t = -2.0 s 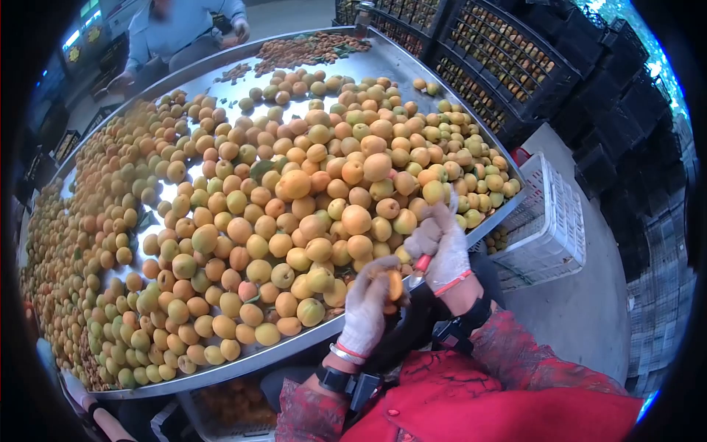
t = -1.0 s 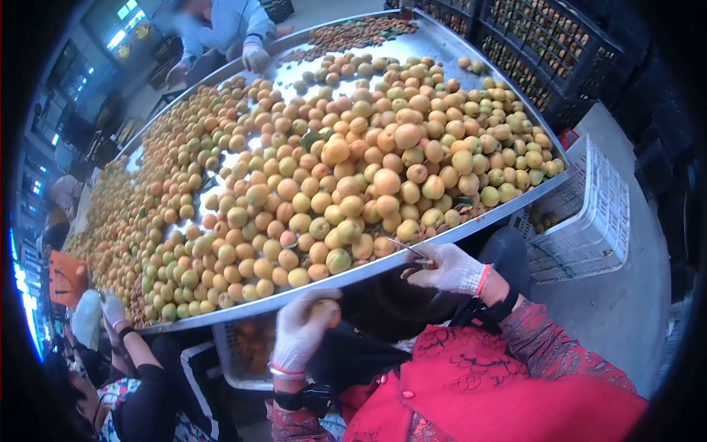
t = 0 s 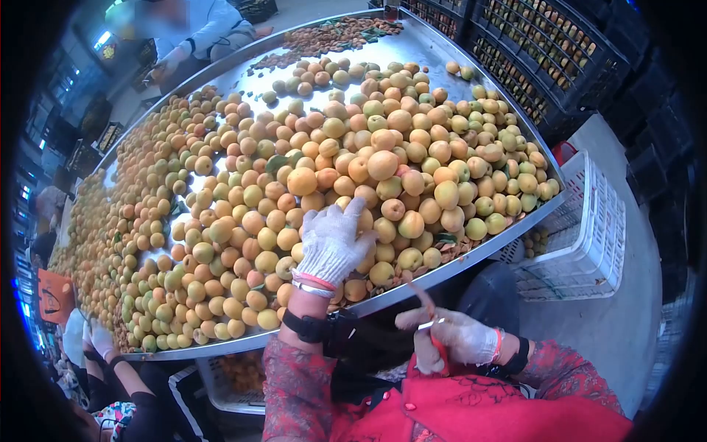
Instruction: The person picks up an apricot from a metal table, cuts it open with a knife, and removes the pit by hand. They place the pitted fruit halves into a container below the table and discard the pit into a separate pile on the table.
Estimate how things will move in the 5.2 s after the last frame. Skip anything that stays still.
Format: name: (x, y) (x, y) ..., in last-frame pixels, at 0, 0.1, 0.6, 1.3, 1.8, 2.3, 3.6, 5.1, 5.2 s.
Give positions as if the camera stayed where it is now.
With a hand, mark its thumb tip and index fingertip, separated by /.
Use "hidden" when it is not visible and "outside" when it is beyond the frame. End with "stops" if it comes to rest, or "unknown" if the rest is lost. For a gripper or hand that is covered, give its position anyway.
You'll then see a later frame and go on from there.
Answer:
red-handled pitting knife: (432, 322) (426, 333) (441, 259) (369, 296) (384, 292) (365, 279) (354, 298) (361, 285) (367, 280)
yellow-orange apricot: (360, 219) (361, 217) (367, 252) (349, 283) (358, 289) (347, 282) (329, 277) (340, 262) (338, 261)
left hand: (369, 234)/(360, 201) (371, 231)/(363, 198) (358, 253)/(359, 231) (350, 305)/(353, 260) (365, 308)/(346, 269) (347, 289)/(332, 268) (283, 273)/(344, 260) (309, 264)/(337, 257) (311, 267)/(337, 251)
right hand: (437, 323)/(400, 324) (422, 349)/(399, 343) (438, 278)/(426, 278) (365, 312)/(372, 304) (373, 308)/(378, 300) (362, 294)/(355, 293) (341, 309)/(355, 299) (352, 293)/(356, 280) (359, 290)/(363, 286)

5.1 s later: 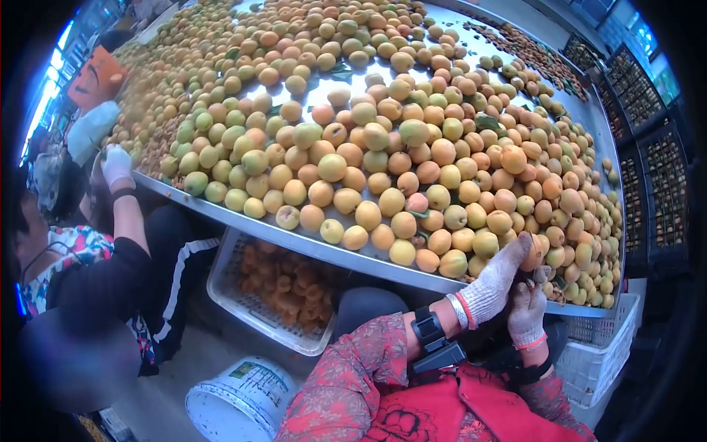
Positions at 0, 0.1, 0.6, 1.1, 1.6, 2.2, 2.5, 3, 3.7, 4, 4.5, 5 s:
red-handled pitting knife: (528, 280) (531, 279) (524, 280) (521, 281) (527, 279) (532, 295) (536, 292) (543, 288) (551, 283) (560, 275) (561, 282) (558, 285)
yellow-orange apricot: (531, 252) (531, 250) (532, 255) (529, 253) (528, 256) (537, 268) (537, 266) (537, 263) (543, 267) (537, 280) (536, 289) (534, 290)
left hand: (524, 238)/(540, 248) (535, 243)/(539, 242) (522, 235)/(541, 255) (520, 227)/(541, 250) (536, 259)/(532, 241) (546, 270)/(548, 256) (544, 276)/(548, 254) (545, 279)/(546, 247) (537, 263)/(540, 253) (535, 274)/(536, 270) (531, 272)/(538, 279) (534, 293)/(536, 278)
right hand: (521, 282)/(520, 273) (523, 283)/(518, 281) (513, 287)/(513, 284) (510, 290)/(511, 289) (518, 286)/(521, 282) (525, 300)/(515, 313) (522, 295)/(530, 289) (519, 287)/(540, 259) (538, 290)/(539, 270) (538, 285)/(545, 267) (540, 292)/(540, 275) (549, 277)/(540, 277)

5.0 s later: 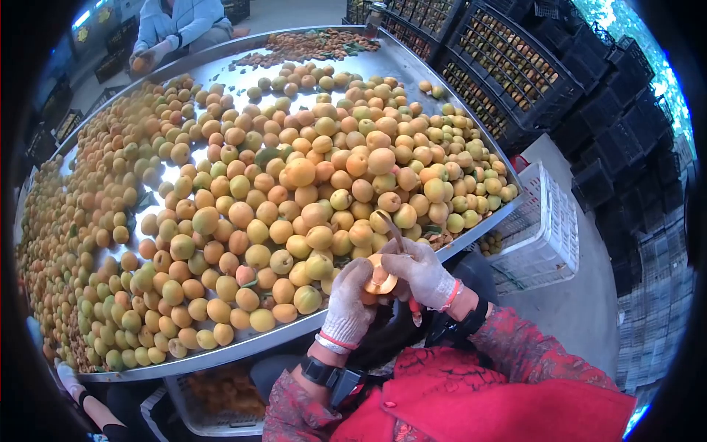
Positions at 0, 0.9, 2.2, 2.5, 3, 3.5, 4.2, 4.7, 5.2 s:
red-handled pitting knife: (403, 254) (463, 216) (474, 218) (471, 227) (463, 234) (462, 223) (456, 225) (435, 232) (412, 267)
left hand: (379, 281)/(374, 265) (399, 285)/(386, 254) (394, 277)/(381, 252) (394, 279)/(378, 251) (392, 276)/(375, 258) (395, 279)/(378, 258) (410, 292)/(395, 265) (398, 294)/(384, 267) (381, 274)/(387, 260)
right hand: (384, 257)/(379, 260) (436, 209)/(430, 189) (449, 204)/(447, 188) (434, 220)/(440, 202) (430, 221)/(434, 207) (444, 194)/(442, 198) (452, 206)/(436, 222) (451, 196)/(436, 216) (395, 282)/(383, 256)

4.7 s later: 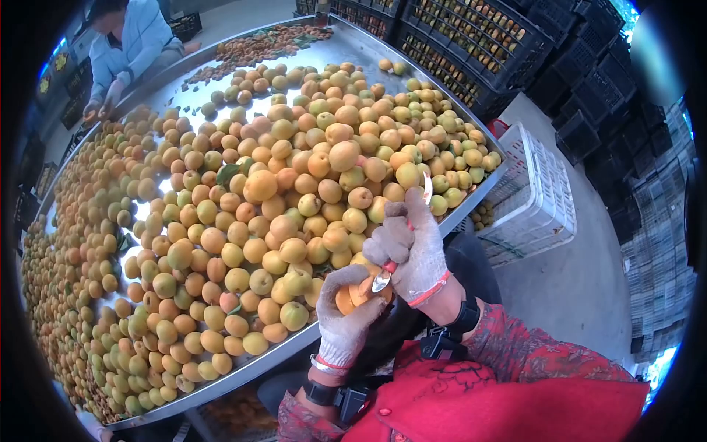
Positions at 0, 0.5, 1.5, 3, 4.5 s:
red-handled pitting knife: (409, 230) (389, 272) (410, 252) (371, 263) (355, 279)
yellow-orange apricot: (362, 293) (359, 295) (257, 420) hidden hidden
large orange apricot: (261, 186) (261, 186) (261, 186) (343, 270) (331, 287)
left hand: (379, 302)/(360, 275) (357, 285)/(362, 267) (244, 409)/(227, 401) (324, 270)/(336, 253) (325, 281)/(328, 266)
right hand: (421, 186)/(407, 213) (373, 291)/(356, 265) (402, 265)/(398, 264) (372, 280)/(367, 269) (344, 294)/(356, 288)

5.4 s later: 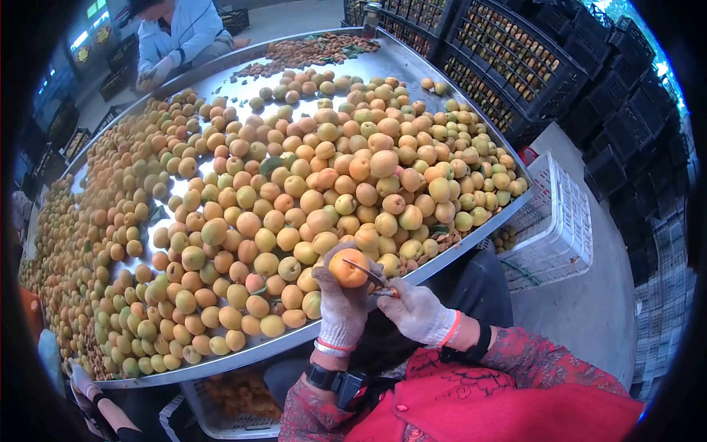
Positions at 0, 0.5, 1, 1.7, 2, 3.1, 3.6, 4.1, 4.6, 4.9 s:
red-handled pitting knife: (383, 286) (380, 284) (382, 284) (385, 281) (382, 286) (382, 283) (380, 288) (387, 291) (401, 285) (403, 291)
large orange apricot: (349, 267) (355, 266) (360, 265) (357, 263) (358, 267) (358, 267) (351, 271) (362, 275) (379, 269) (386, 274)
left hand: (311, 271)/(350, 245) (321, 269)/(369, 252) (330, 268)/(376, 254) (348, 264)/(357, 242) (325, 264)/(375, 251) (331, 265)/(368, 251) (316, 266)/(361, 250) (363, 277)/(366, 250) (393, 283)/(377, 249) (396, 288)/(385, 254)
right hand: (378, 303)/(386, 294) (370, 297)/(382, 287) (370, 297)/(383, 286) (379, 294)/(388, 282) (372, 295)/(381, 284) (373, 297)/(385, 286) (369, 300)/(374, 287) (381, 304)/(389, 296) (394, 289)/(395, 247) (389, 299)/(389, 259)

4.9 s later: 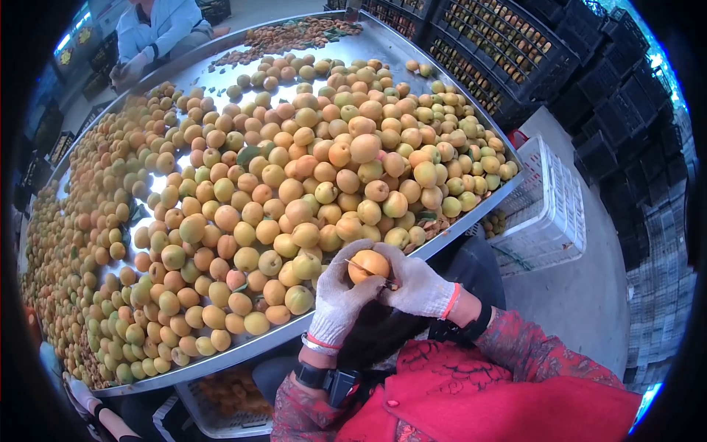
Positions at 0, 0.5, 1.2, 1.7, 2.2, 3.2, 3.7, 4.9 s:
red-handled pitting knife: (388, 284) (401, 267) (424, 235) (455, 235) (435, 235) (432, 264) (443, 312) (456, 263)
large orange apricot: (368, 267) (367, 266) (366, 270) (378, 276) (387, 280) (393, 294) (423, 320) (255, 406)
left hand: (380, 282)/(367, 245) (364, 274)/(362, 247) (371, 275)/(365, 247) (383, 280)/(380, 256) (393, 282)/(387, 254) (402, 300)/(396, 270) (424, 335)/(425, 310) (242, 386)/(228, 378)
right hand: (374, 293)/(372, 250) (381, 285)/(372, 258) (406, 229)/(399, 213) (429, 232)/(425, 200) (446, 184)/(435, 194) (406, 273)/(408, 270) (427, 327)/(409, 304) (444, 259)/(426, 253)

